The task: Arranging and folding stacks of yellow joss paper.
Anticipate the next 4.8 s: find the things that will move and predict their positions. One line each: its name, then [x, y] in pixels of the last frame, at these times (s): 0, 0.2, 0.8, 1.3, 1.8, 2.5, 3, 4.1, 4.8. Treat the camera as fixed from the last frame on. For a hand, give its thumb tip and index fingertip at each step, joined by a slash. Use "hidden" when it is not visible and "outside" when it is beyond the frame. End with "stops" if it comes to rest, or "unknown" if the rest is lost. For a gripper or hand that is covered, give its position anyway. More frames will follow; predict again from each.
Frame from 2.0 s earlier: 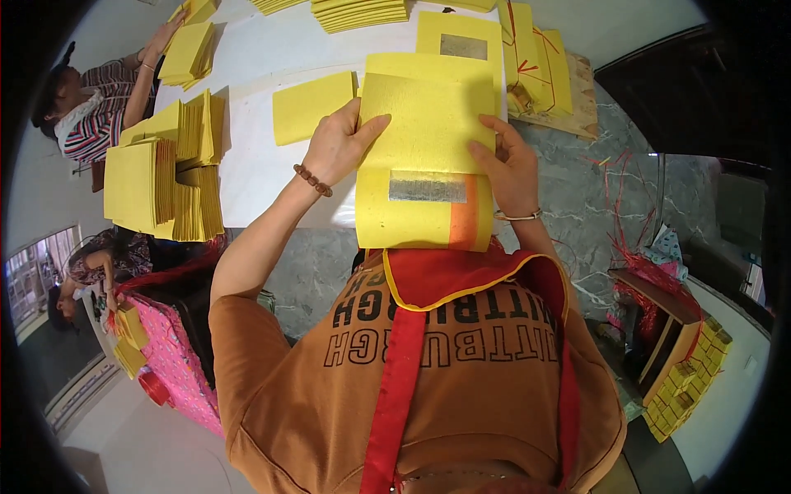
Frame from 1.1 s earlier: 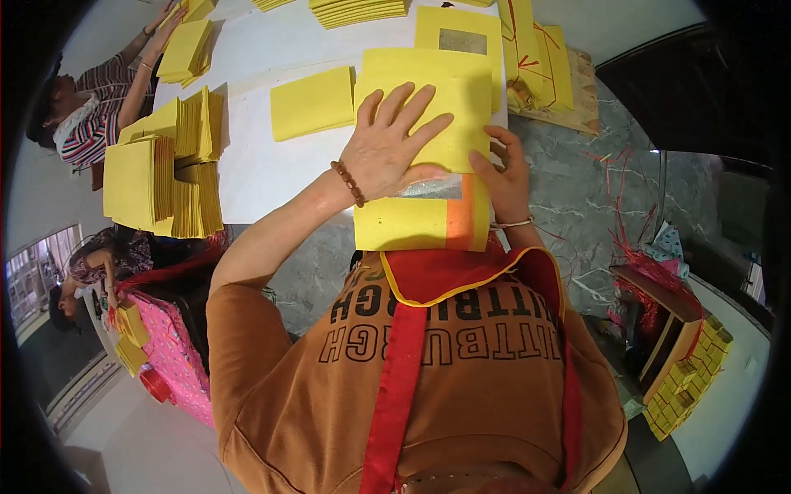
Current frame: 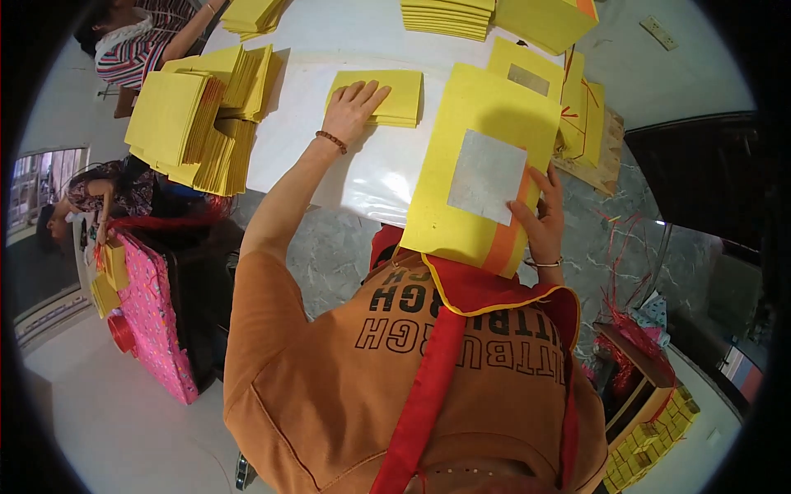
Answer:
left hand: [367, 107]/[386, 87] [368, 113]/[390, 93] [388, 111]/[388, 81] [426, 170]/[432, 135] [423, 167]/[432, 142] [429, 155]/[444, 129] [424, 145]/[439, 121] [427, 143]/[442, 123] [462, 242]/[488, 210]
right hand: [512, 204]/[530, 171] [513, 204]/[531, 171] [510, 203]/[529, 171] [523, 211]/[542, 175] [486, 271]/[485, 238] [481, 263]/[482, 234] [483, 262]/[485, 229] [488, 245]/[498, 214] [538, 211]/[522, 196]

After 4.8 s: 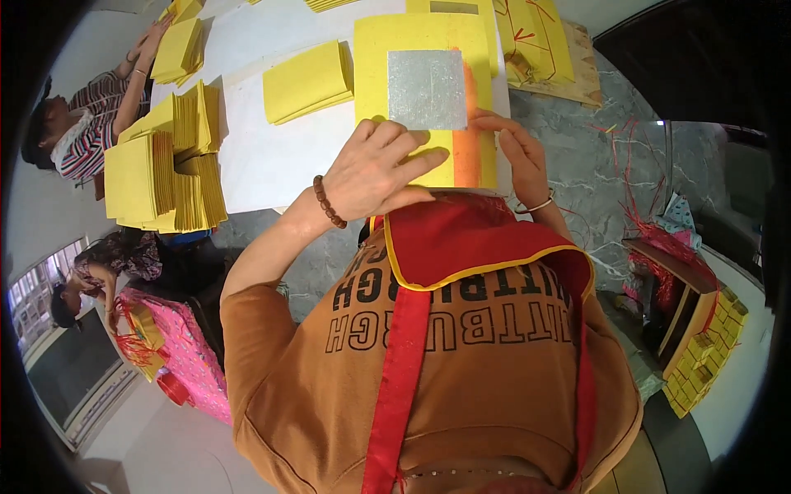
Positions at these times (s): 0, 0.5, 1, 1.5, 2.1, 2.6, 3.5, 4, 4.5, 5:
yellow joss paper bundle: hidden [426, 115] [425, 108] [428, 101] [427, 111] [430, 107] [423, 90] [425, 97] [424, 97] [300, 47]
left hand: [426, 192]/[440, 150] [417, 157]/[415, 152] [411, 147]/[411, 149] [398, 201]/[414, 139] [370, 124]/[401, 107] [385, 134]/[382, 124] [411, 111]/[400, 59] [445, 135]/[452, 90] [432, 140]/[447, 100] [295, 71]/[307, 41]
right hand: [499, 133]/[477, 124] [502, 128]/[478, 120] [500, 127]/[478, 115] [474, 145]/[475, 132] [483, 128]/[478, 112] [476, 139]/[473, 115] [473, 115]/[480, 83] [469, 131]/[491, 91] [483, 128]/[488, 100] [470, 148]/[504, 99]

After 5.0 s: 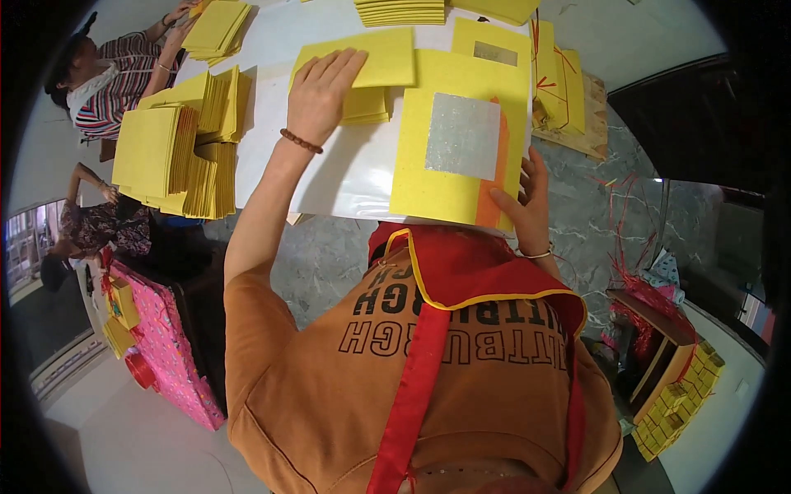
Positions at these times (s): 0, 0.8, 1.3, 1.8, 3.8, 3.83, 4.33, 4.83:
yellow joss paper bundle: [358, 61] [345, 92] stops
yellow joss paper bundle: hidden hidden hidden hidden [470, 142] [468, 142] [465, 178] [461, 141]
left hand: [343, 82]/[363, 56] [342, 123]/[352, 88] [432, 196]/[451, 157] [443, 225]/[463, 180] [420, 212]/[445, 152] [415, 206]/[440, 149] [404, 194]/[433, 176] [411, 143]/[409, 139]
right hand: [494, 191]/[529, 150] [496, 192]/[510, 159] [493, 190]/[496, 168] [517, 176]/[499, 156] [501, 179]/[501, 169] [501, 179]/[501, 167] [501, 202]/[502, 188] [500, 174]/[512, 139]

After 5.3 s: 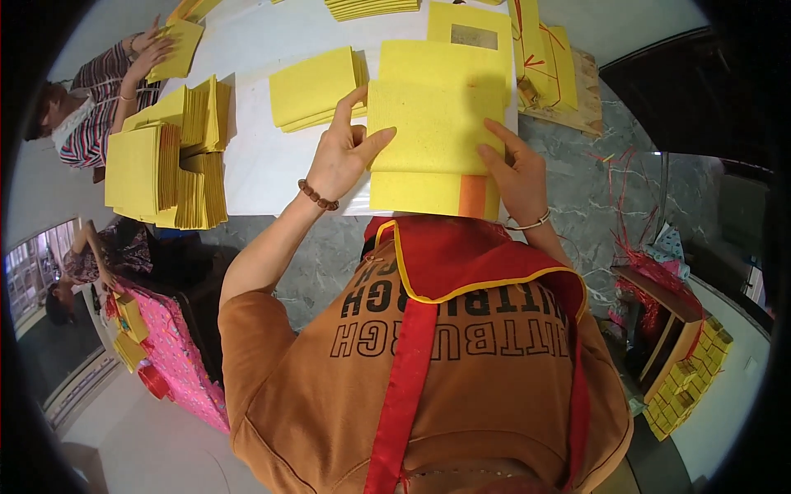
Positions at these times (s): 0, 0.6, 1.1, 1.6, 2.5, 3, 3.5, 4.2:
yellow joss paper bundle: [435, 128] [434, 132] [434, 129] [325, 72] [321, 90] [315, 85] stops
left hand: [387, 133]/[365, 99] [443, 165]/[456, 124] [435, 171]/[453, 129] [310, 91]/[330, 61] [321, 126]/[332, 84] [435, 218]/[456, 181] [436, 201]/[434, 190] [427, 178]/[428, 174]
right hand: [482, 151]/[488, 126] [479, 156]/[487, 130] [485, 157]/[499, 132] [485, 161]/[504, 125] [497, 157]/[497, 134] [495, 153]/[489, 134] [499, 152]/[490, 134] [504, 148]/[489, 132]

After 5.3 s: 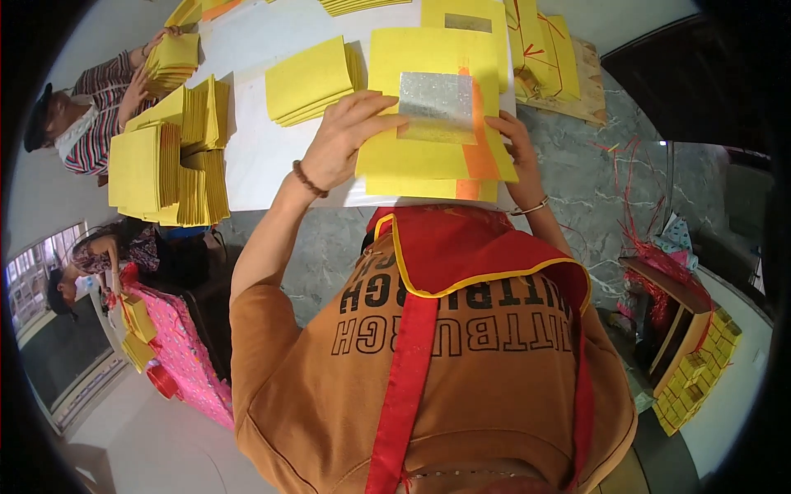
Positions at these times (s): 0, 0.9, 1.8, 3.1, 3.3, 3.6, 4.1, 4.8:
yellow joss paper bundle: [435, 115] [433, 112] [432, 113] [303, 66] [310, 78] [315, 82] [310, 79] [305, 74]
left hand: [388, 149]/[407, 117] [383, 121]/[385, 112] [440, 149]/[447, 111] [293, 92]/[303, 60] [298, 98]/[314, 71] [315, 115]/[330, 82] [308, 115]/[322, 73] [421, 193]/[427, 164]
right hand: [483, 153]/[487, 119] [483, 139]/[487, 114] [479, 137]/[482, 121] [512, 144]/[505, 129] [509, 141]/[503, 127] [505, 140]/[500, 127] [486, 153]/[485, 140] [489, 148]/[484, 139]

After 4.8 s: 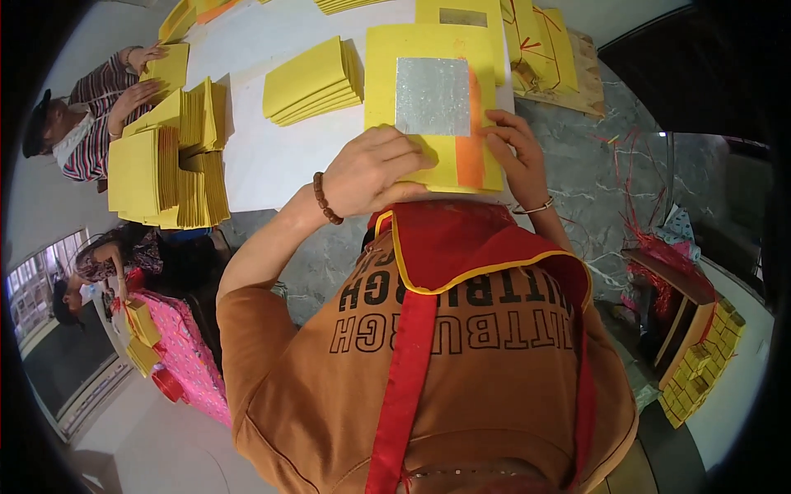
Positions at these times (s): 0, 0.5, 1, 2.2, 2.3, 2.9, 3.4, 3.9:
yellow joss paper bundle: [433, 111] [433, 108] [433, 106] [432, 118] [434, 132] [433, 95] [429, 92] [427, 89]
left hand: [422, 190]/[427, 160] [419, 163]/[418, 157] [414, 163]/[414, 160] [382, 148]/[404, 126] [381, 156]/[403, 141] [389, 103]/[373, 118] [385, 96]/[378, 99] [382, 83]/[368, 69]
right hand: [489, 142]/[483, 133] [493, 136]/[485, 131] [494, 135]/[484, 129] [489, 147]/[489, 133] [489, 156]/[487, 142] [479, 123]/[492, 84] [473, 110]/[479, 88] [472, 104]/[479, 82]

